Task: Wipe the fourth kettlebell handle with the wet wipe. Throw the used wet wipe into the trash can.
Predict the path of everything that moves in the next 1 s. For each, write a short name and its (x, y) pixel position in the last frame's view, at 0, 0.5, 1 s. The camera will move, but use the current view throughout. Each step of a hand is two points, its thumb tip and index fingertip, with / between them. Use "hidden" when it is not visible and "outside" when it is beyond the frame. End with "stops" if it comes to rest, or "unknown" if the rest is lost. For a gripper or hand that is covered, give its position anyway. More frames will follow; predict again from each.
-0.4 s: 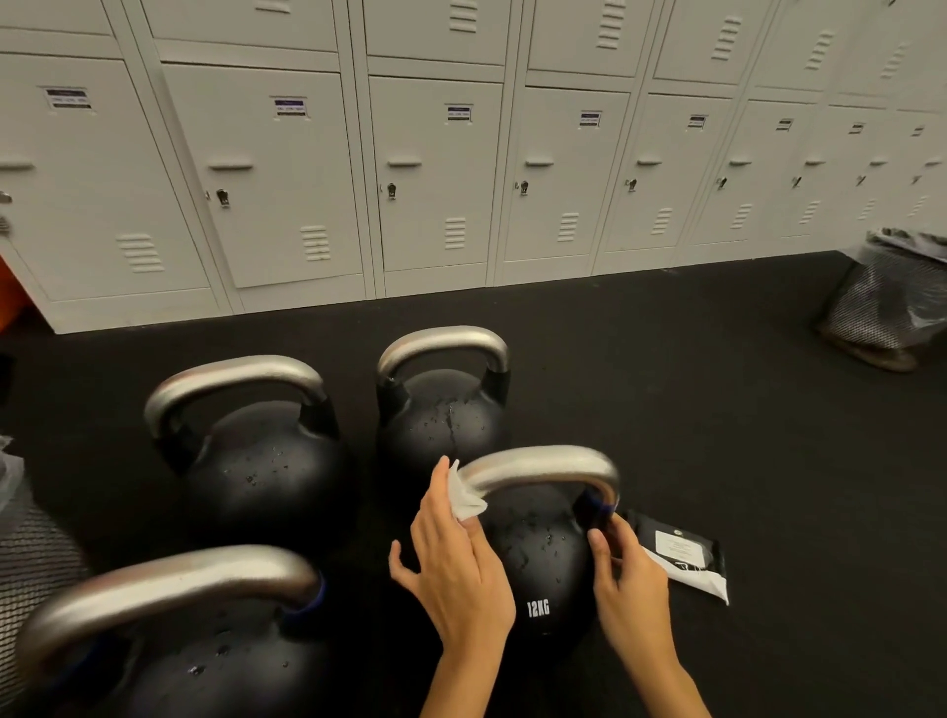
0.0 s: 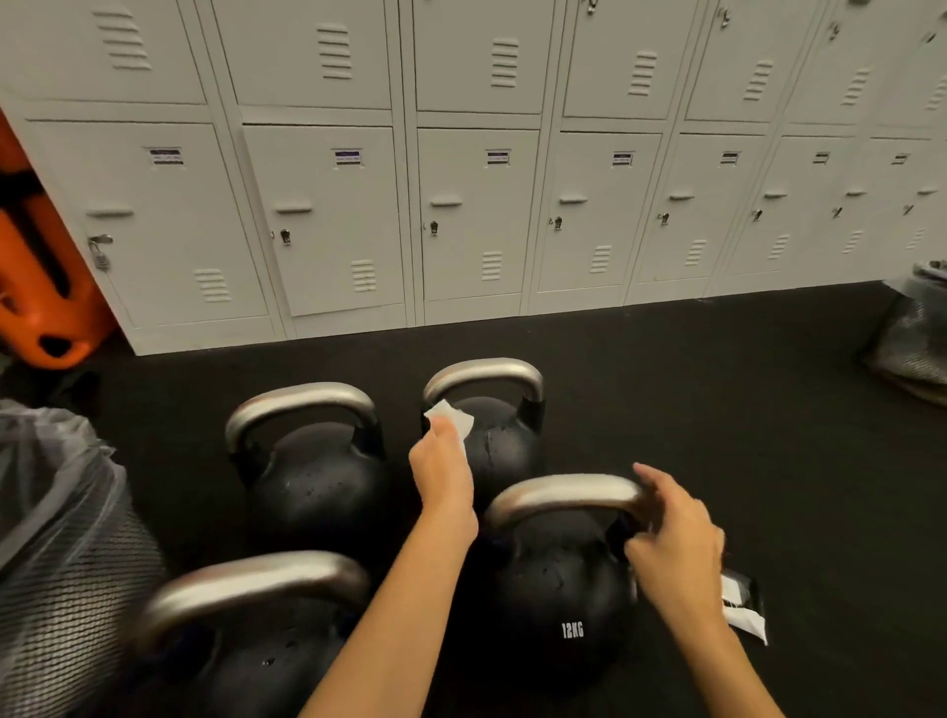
white wet wipe: (451, 417) (347, 313) (133, 295)
left hand: (440, 419)/(465, 427) (318, 295)/(339, 299) (50, 267)/(30, 283)
right hand: (636, 542)/(628, 472) (346, 294)/(365, 296) (113, 259)/(152, 216)

